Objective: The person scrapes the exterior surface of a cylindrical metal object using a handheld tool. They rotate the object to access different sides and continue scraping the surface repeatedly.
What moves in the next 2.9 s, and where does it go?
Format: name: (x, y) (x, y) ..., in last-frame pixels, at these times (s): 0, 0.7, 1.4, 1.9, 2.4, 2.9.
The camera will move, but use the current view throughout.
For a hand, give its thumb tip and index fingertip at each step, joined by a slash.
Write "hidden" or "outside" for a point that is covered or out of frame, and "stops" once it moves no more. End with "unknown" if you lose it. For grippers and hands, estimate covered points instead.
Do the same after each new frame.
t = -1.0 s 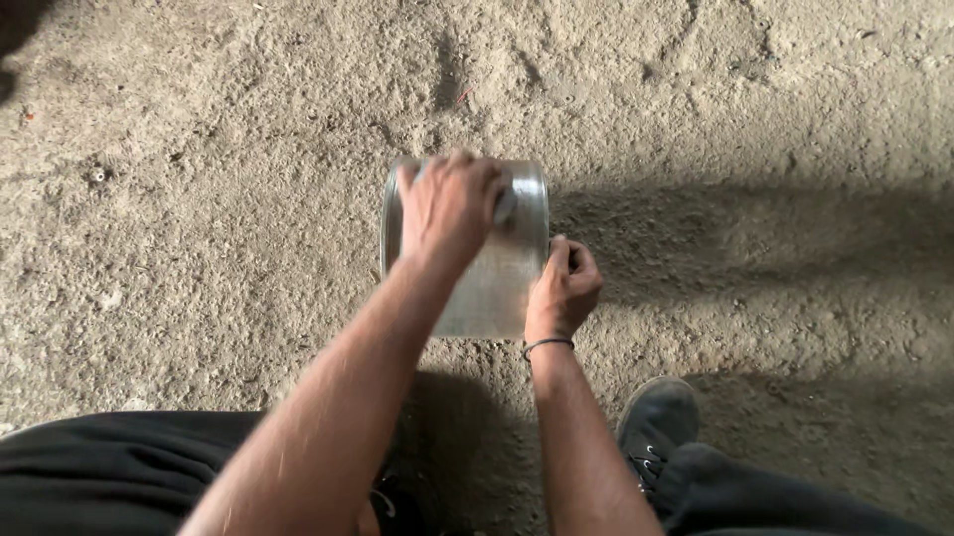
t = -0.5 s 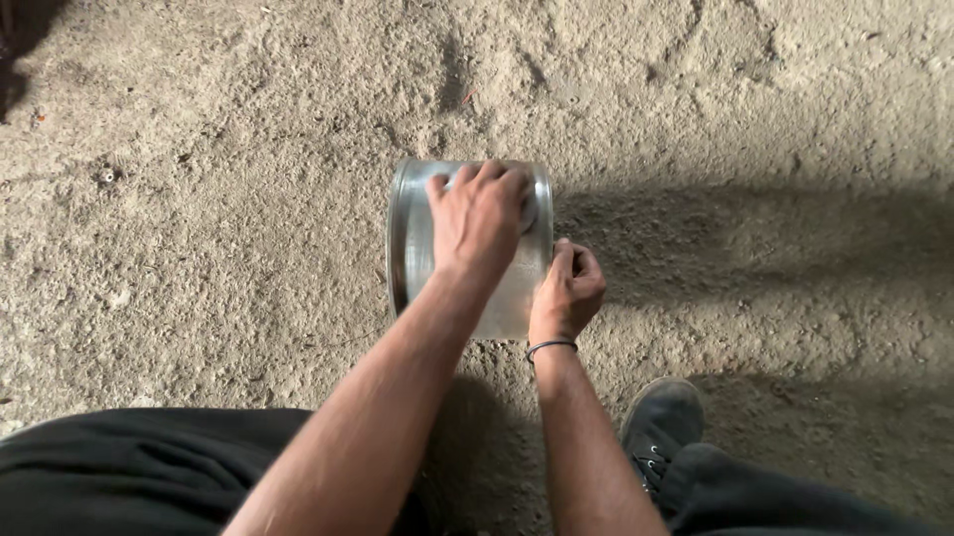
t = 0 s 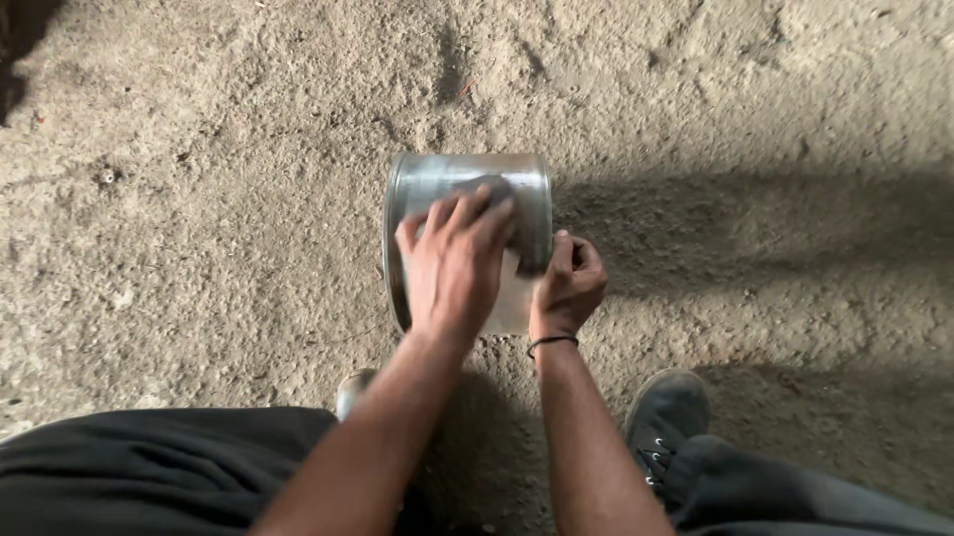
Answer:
dark piece of sandpaper: (499, 213) (502, 214) (503, 206) (496, 231) (519, 176) (500, 253)
left hand: (499, 226)/(506, 200) (511, 241)/(510, 211) (504, 230)/(509, 214) (502, 263)/(509, 229) (526, 164)/(525, 157) (484, 300)/(510, 257)

